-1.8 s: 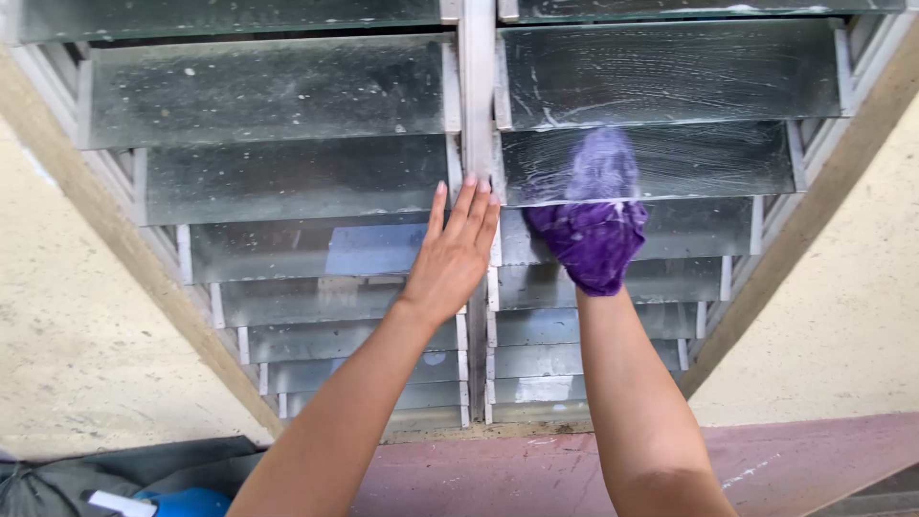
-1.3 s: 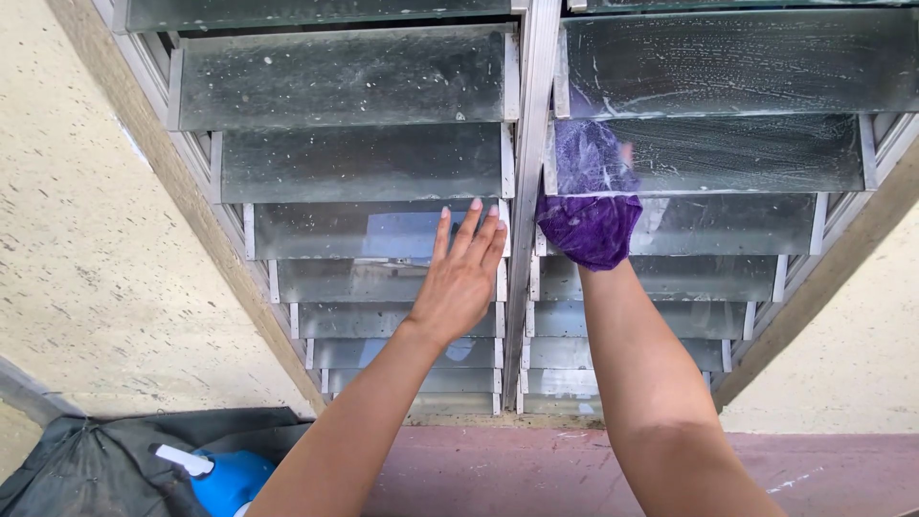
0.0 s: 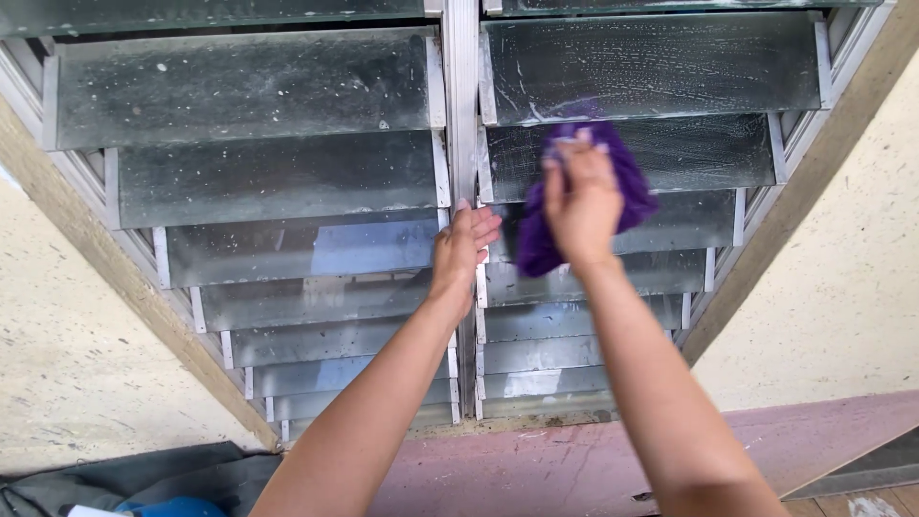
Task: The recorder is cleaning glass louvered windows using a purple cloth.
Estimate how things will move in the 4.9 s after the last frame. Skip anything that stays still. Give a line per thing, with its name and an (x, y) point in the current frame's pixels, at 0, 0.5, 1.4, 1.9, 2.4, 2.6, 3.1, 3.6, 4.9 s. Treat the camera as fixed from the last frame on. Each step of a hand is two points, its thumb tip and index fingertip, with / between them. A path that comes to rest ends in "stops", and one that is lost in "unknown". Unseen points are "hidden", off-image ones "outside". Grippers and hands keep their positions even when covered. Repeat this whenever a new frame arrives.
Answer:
purple cloth: (586, 194) (703, 199) (531, 256) (524, 242) (531, 238) (564, 239) (582, 247) (675, 234) (698, 232)
left hand: (461, 201)/(490, 211) (472, 206)/(501, 218) (480, 272)/(488, 277) (459, 250)/(485, 257) (463, 245)/(488, 264) (468, 246)/(496, 264) (477, 236)/(501, 253) (479, 231)/(496, 251) (482, 231)/(498, 250)
right hand: (557, 161)/(561, 142) (668, 158)/(672, 143) (502, 239)/(489, 219) (492, 222)/(485, 204) (497, 211)/(497, 200) (549, 202)/(554, 171) (559, 218)/(580, 191) (659, 201)/(675, 183) (688, 199)/(724, 177)

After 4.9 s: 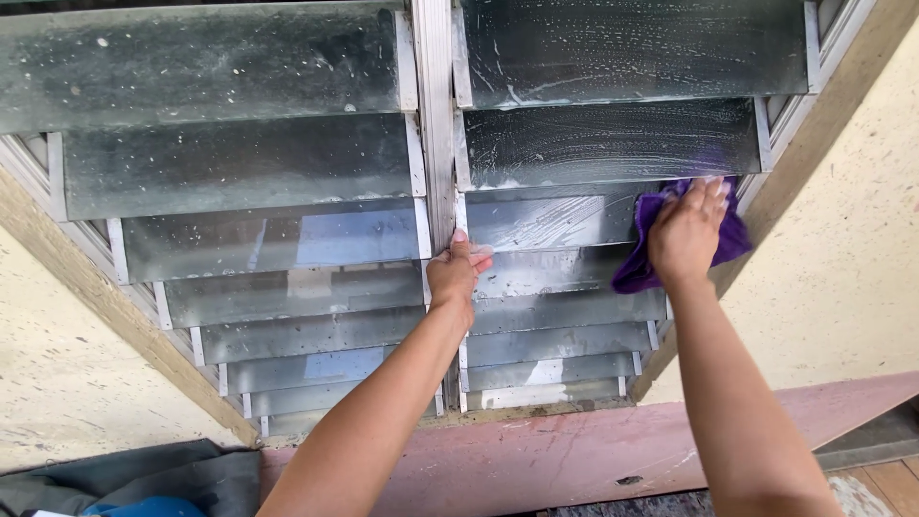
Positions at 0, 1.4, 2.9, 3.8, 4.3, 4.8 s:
purple cloth: (684, 233) (620, 245) (618, 269) (570, 272) (588, 263) (523, 269)
left hand: (462, 231)/(479, 251) (455, 230)/(488, 247) (485, 223)/(493, 257) (491, 226)/(492, 262) (472, 239)/(494, 269) (453, 248)/(476, 277)
right hand: (674, 198)/(709, 176) (601, 218)/(617, 195) (664, 225)/(646, 228) (525, 259)/(532, 238) (523, 256)/(545, 221) (512, 223)/(497, 212)

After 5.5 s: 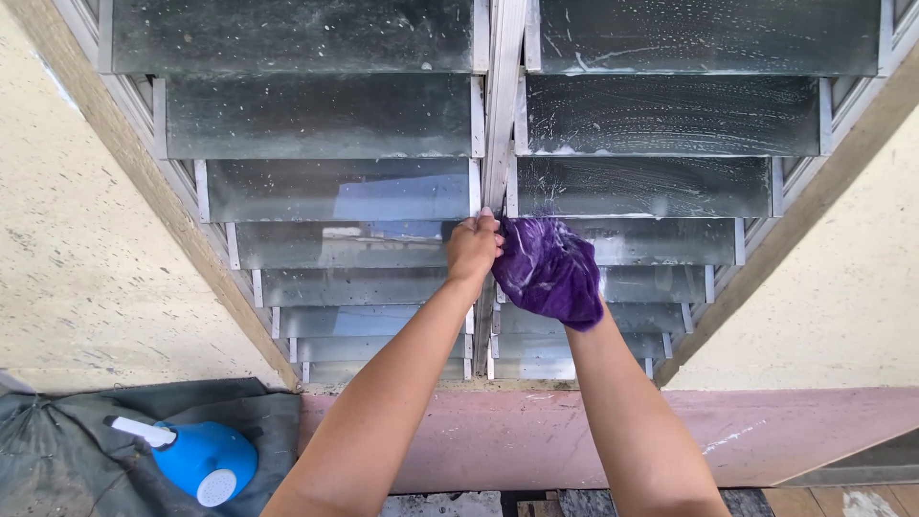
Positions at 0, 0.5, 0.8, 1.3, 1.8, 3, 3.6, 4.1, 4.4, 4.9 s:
purple cloth: (550, 270) (613, 204) (584, 209) (735, 201) (698, 203) (670, 212) (688, 213) (627, 207) (556, 203) (735, 207)
left hand: (488, 209)/(497, 229) (509, 209)/(516, 229) (505, 199)/(518, 219) (504, 187)/(517, 208) (507, 190)/(521, 208) (508, 190)/(523, 210) (502, 196)/(512, 229) (505, 203)/(515, 219) (501, 202)/(510, 229) (503, 197)/(507, 228)
right hand: (521, 259)/(512, 246) (642, 182)/(644, 179) (558, 189)/(571, 165) (716, 158)/(741, 149) (683, 163)/(700, 166) (642, 186)/(663, 158) (669, 189)/(682, 158) (584, 178)/(593, 160) (528, 182)/(539, 158) (709, 167)/(747, 146)

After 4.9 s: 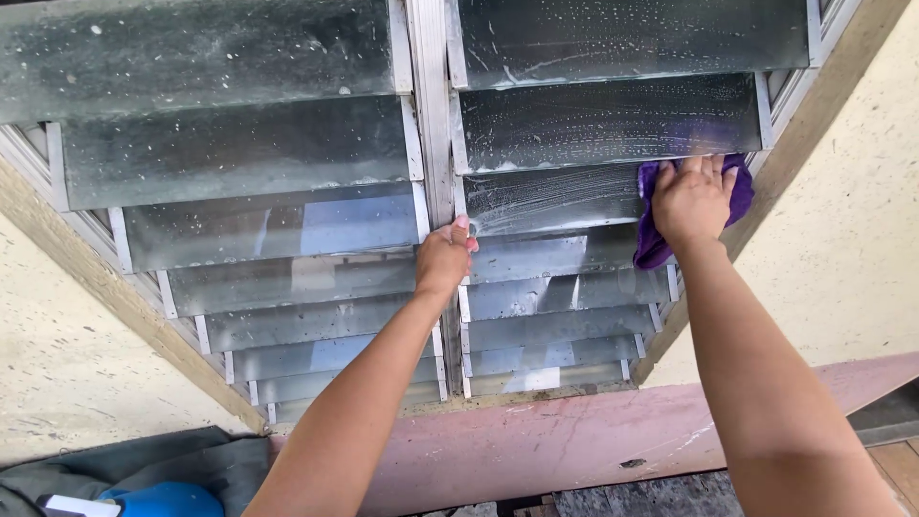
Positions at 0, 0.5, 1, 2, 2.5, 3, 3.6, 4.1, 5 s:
purple cloth: (694, 204) (678, 211) (551, 223) (511, 207) (625, 205) (607, 209) (524, 205) (639, 210) (509, 237)
left hand: (466, 216)/(473, 247) (463, 218)/(469, 248) (460, 218)/(469, 246) (464, 217)/(475, 244) (460, 220)/(467, 237) (462, 221)/(471, 243) (453, 217)/(466, 240) (452, 217)/(465, 253) (447, 234)/(466, 248)
right hand: (664, 167)/(698, 143) (656, 183)/(682, 162) (520, 216)/(527, 178) (478, 198)/(473, 184) (603, 191)/(606, 155) (577, 193)/(587, 153) (492, 195)/(487, 164) (610, 198)/(612, 171) (478, 244)/(463, 213)

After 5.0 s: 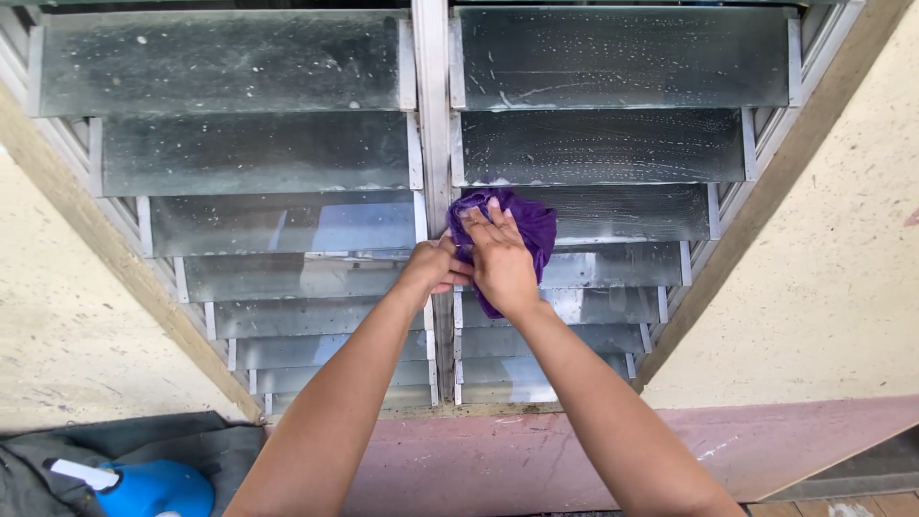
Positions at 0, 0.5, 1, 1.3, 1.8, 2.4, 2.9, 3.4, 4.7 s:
purple cloth: (508, 241) (482, 265) (363, 237) (224, 194) (250, 98) (168, 5) outside outside outside
left hand: (451, 235)/(467, 250) (460, 234)/(473, 246) (291, 189)/(329, 196) (149, 106)/(199, 116) outside/(97, 76) outside/(32, 110) outside/(11, 105) outside/(16, 100) outside/(2, 64)
right hand: (478, 246)/(466, 214) (469, 212)/(475, 200) (360, 138)/(369, 148) (240, 148)/(254, 99) (226, 38)/(237, 25) (55, 33)/outside outside outside outside

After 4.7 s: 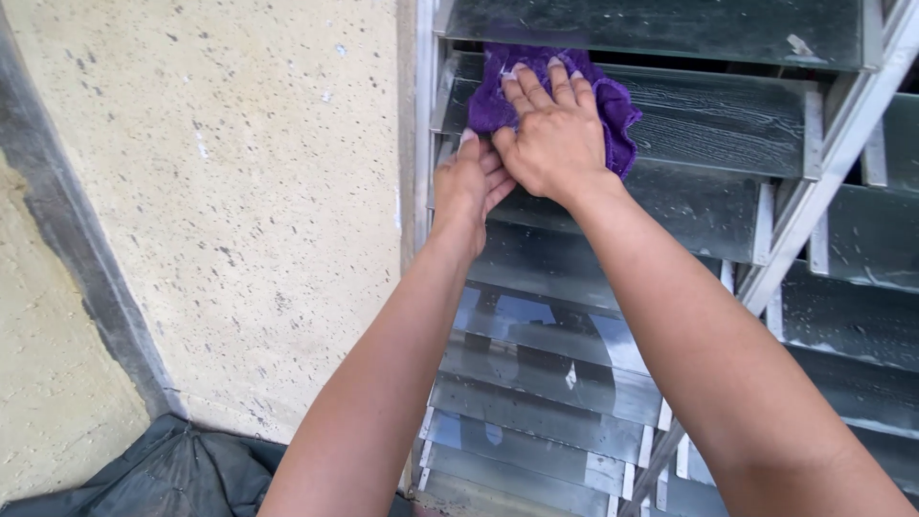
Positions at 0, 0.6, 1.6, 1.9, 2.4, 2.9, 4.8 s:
purple cloth: (554, 106) (788, 158) (780, 167) outside (838, 72) hidden (573, 10)
left hand: (468, 130)/(493, 142) (477, 83)/(509, 114) (525, 108)/(531, 160) (567, 85)/(569, 102) (483, 84)/(485, 79) (455, 67)/(458, 74) (421, 81)/(451, 91)
right hand: (503, 130)/(514, 77) (723, 156)/(771, 101) (820, 143)/(836, 116) outside (728, 19)/outside unknown

